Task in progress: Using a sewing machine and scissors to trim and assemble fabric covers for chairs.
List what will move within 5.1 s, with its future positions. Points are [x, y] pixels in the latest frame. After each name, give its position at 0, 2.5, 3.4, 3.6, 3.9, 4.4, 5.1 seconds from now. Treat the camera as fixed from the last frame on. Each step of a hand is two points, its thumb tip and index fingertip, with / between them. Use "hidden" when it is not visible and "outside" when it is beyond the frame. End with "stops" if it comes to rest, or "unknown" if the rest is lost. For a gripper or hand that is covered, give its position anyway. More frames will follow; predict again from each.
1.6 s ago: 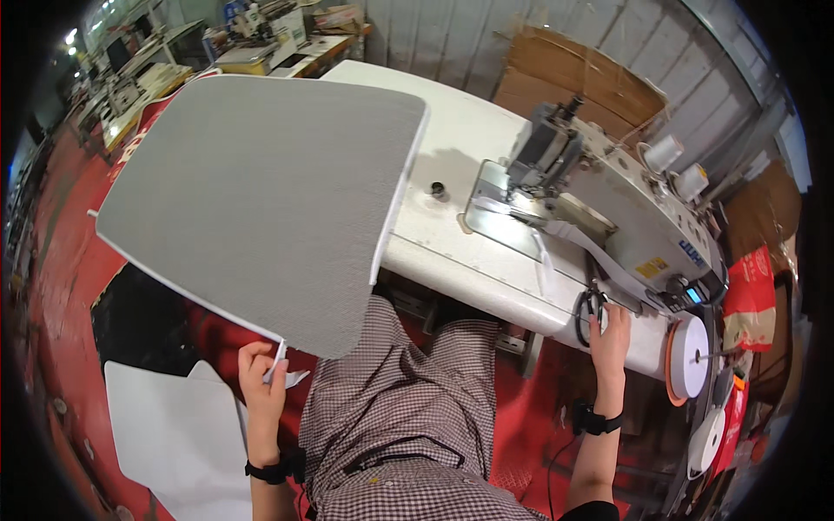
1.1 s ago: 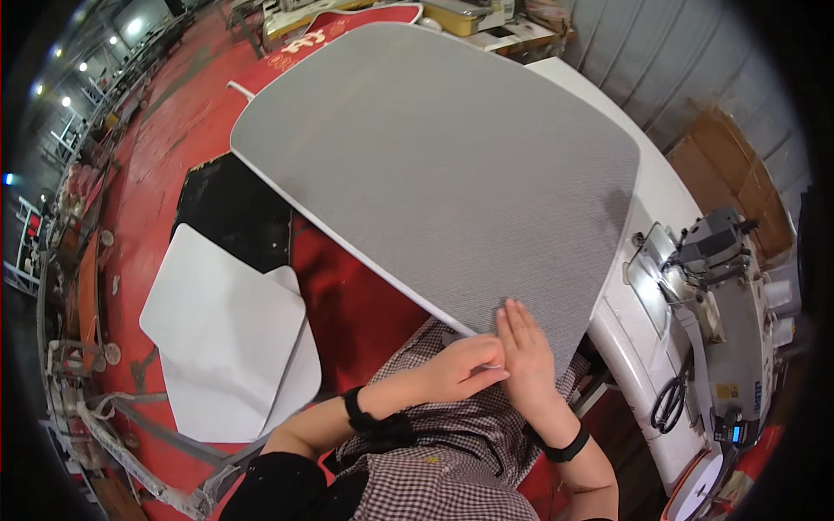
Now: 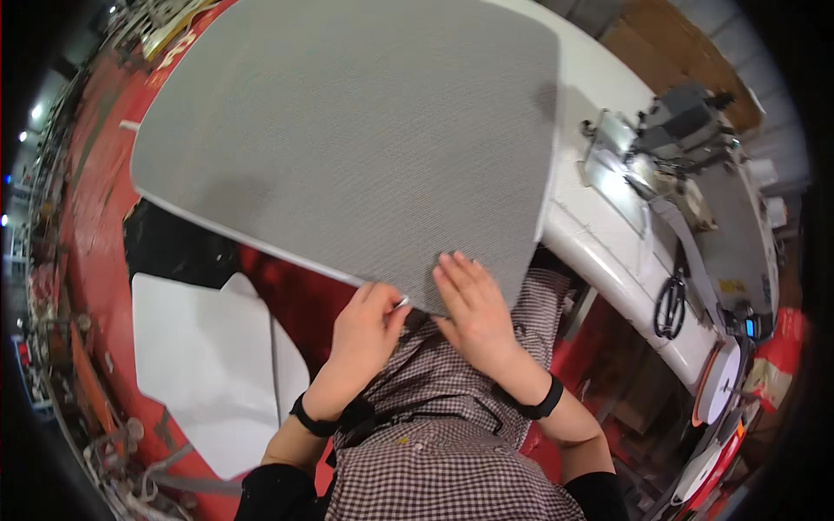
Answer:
gray fabric chair cover: [365, 137] [368, 129] [356, 143] [357, 155] [353, 156] stops
black scissors: [675, 292] [675, 292] [592, 326] [506, 338] [479, 331] [470, 327] [471, 325]
white edge binding strip: [399, 302] [373, 295] [369, 297] [370, 300] [374, 304] stops
left hand: [403, 311]/[393, 304] [386, 299]/[378, 297] [379, 295]/[372, 294] [381, 297]/[375, 295] [384, 299]/[378, 298] stops
right hand: [445, 320]/[443, 274] [633, 279]/[648, 258] [598, 357]/[575, 360] [524, 351]/[519, 365] [495, 330]/[504, 362] [487, 322]/[500, 361] [491, 300]/[500, 356]

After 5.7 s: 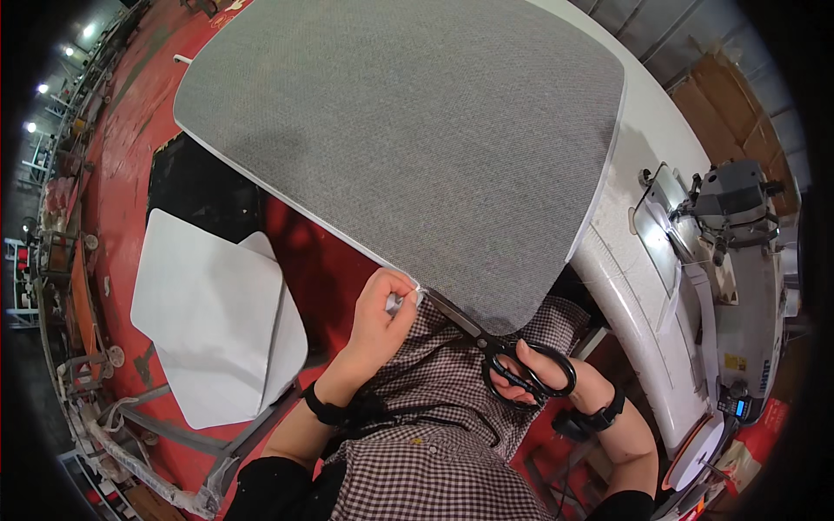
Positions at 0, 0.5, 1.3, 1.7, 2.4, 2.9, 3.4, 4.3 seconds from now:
black scissors: [493, 346] [492, 344] [500, 339] [490, 348] [499, 336] [476, 343] [474, 340] [472, 334]
white edge binding strip: [401, 300] [401, 301] [404, 299] [403, 300] [392, 291] stops
left hand: [413, 297]/[406, 295] [413, 296]/[407, 295] [407, 295]/[399, 294] [410, 299]/[401, 296] [386, 291]/[380, 291] [394, 288]/[389, 285] [394, 287]/[388, 288] [395, 292]/[389, 293]
right hand: [524, 334]/[510, 387] [522, 328]/[511, 385] [537, 326]/[514, 383] [523, 333]/[507, 389] [534, 319]/[516, 377] [500, 339]/[490, 383] [507, 323]/[491, 384] [503, 314]/[491, 376]

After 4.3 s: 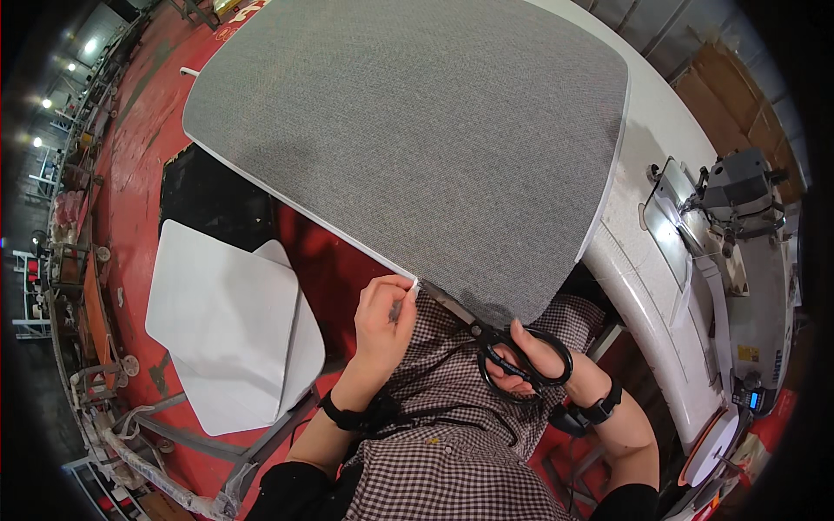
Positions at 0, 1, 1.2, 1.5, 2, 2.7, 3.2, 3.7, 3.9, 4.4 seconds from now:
gray fabric chair cover: [420, 148] [416, 148] [415, 148] [412, 148] [414, 150] [413, 149] [415, 148] [415, 145] [419, 142] [437, 112]
black scissors: [489, 335] [484, 336] [478, 329] [483, 321] [481, 341] [476, 335] [474, 336] [500, 329] [551, 351] [674, 400]
white edge binding strip: [409, 292] [403, 298] [404, 303] [401, 296] [402, 297] [405, 298] [400, 296] [386, 295] [389, 293] [372, 274]
left hand: [412, 295]/[406, 297] [409, 296]/[403, 299] [411, 299]/[405, 303] [402, 296]/[396, 300] [405, 299]/[396, 304] [404, 301]/[399, 306] [397, 298]/[388, 304] [371, 288]/[367, 294] [375, 283]/[370, 286] [375, 277]/[369, 285]
right hand: [518, 314]/[508, 376] [519, 315]/[510, 374] [511, 308]/[502, 370] [522, 305]/[505, 366] [515, 320]/[505, 379] [512, 308]/[503, 372] [511, 309]/[502, 372] [539, 317]/[521, 373] [561, 373]/[555, 385] [659, 409]/[666, 416]

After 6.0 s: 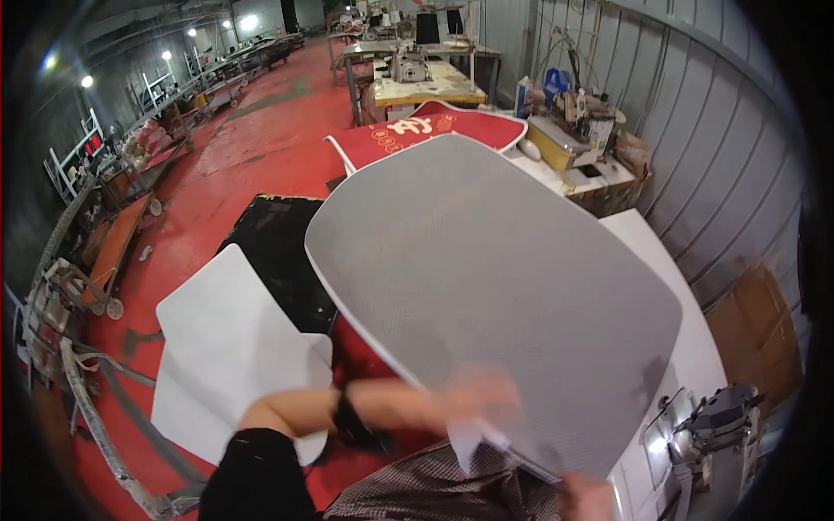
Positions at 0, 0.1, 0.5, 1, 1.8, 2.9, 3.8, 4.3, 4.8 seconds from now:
gray fabric chair cover: [495, 293] [501, 293] [494, 309] [505, 281] [475, 299] [430, 287] [419, 297] [420, 330] [442, 327]
white edge binding strip: [467, 440] [374, 310] [372, 384] [471, 404] [300, 356] [245, 365] [291, 441] [324, 488] [244, 418]
left hand: [492, 414]/[482, 418] [366, 257]/[359, 274] [342, 394]/[338, 381] [468, 406]/[474, 411] [271, 341]/[285, 347] [233, 380]/[219, 373] [282, 473]/[302, 479] outside/[344, 511] [191, 403]/[215, 425]
right hand: [566, 490]/[564, 477] [580, 488]/[581, 469] [561, 490]/[565, 459] [465, 398]/[471, 373] [495, 413]/[497, 379] [429, 372]/[417, 343] [394, 374]/[376, 350] [363, 415]/[351, 386] [406, 405]/[399, 387]

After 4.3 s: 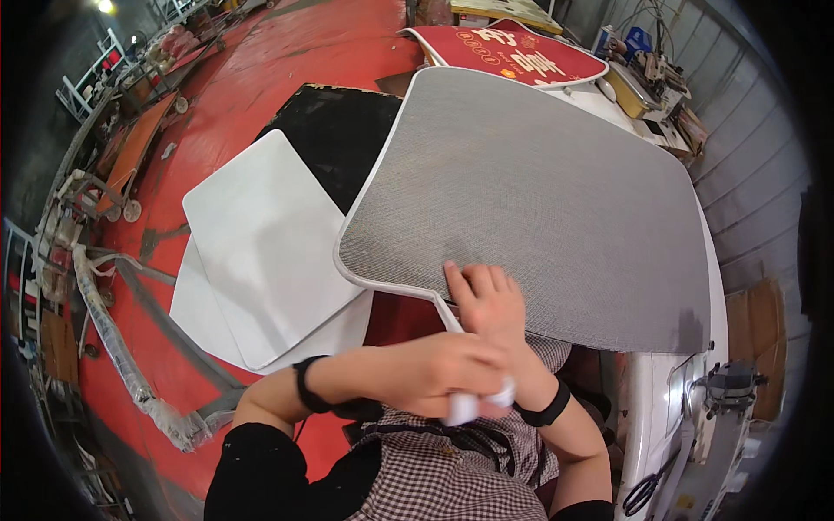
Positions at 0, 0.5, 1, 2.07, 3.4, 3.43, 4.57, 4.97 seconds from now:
gray fabric chair cover: [541, 215] [558, 217] [561, 218] [563, 259] [561, 306] [563, 308] [573, 306] [585, 317]
white edge binding strip: [461, 378] [424, 278] [330, 316] [367, 291] [404, 319] [408, 329] [350, 285] [435, 424]
left hand: [493, 426]/[483, 405] [339, 262]/[364, 296] [293, 340]/[275, 326] [300, 230]/[307, 220] [352, 227]/[349, 251] [378, 254]/[368, 269] [288, 195]/[302, 207] [418, 436]/[416, 427]
right hand: [462, 301]/[459, 265] [505, 293]/[507, 272] [506, 318]/[498, 290] [543, 415]/[562, 398] [559, 481]/[568, 479] [559, 481]/[568, 480] [541, 447]/[539, 428] [549, 468]/[564, 435]

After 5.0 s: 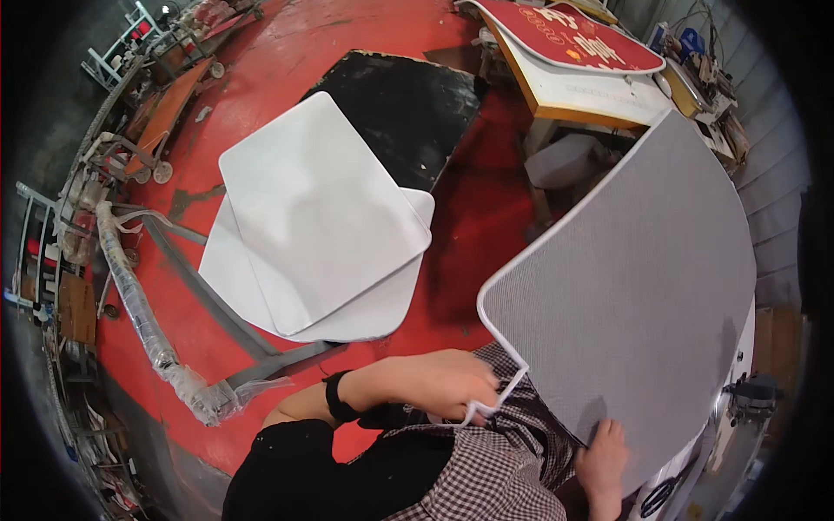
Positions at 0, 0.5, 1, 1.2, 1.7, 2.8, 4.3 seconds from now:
gray fabric chair cover: [639, 306] [644, 289] [630, 288] [628, 285] [642, 293] [676, 357] [680, 346]
white edge binding strip: [495, 404] [565, 438] [561, 438] [570, 444] [445, 256] [574, 306] [643, 400]
left hand: [476, 416]/[475, 407] [579, 441]/[577, 426] [579, 435]/[572, 419] [582, 440]/[567, 425] [402, 225]/[397, 196] [566, 317]/[537, 328] [666, 382]/[645, 398]
right hand: [586, 458]/[605, 426] [556, 384]/[577, 341] [523, 377]/[541, 338] [528, 371]/[547, 333] [573, 410]/[582, 376] [476, 392]/[487, 388] [582, 460]/[570, 462]

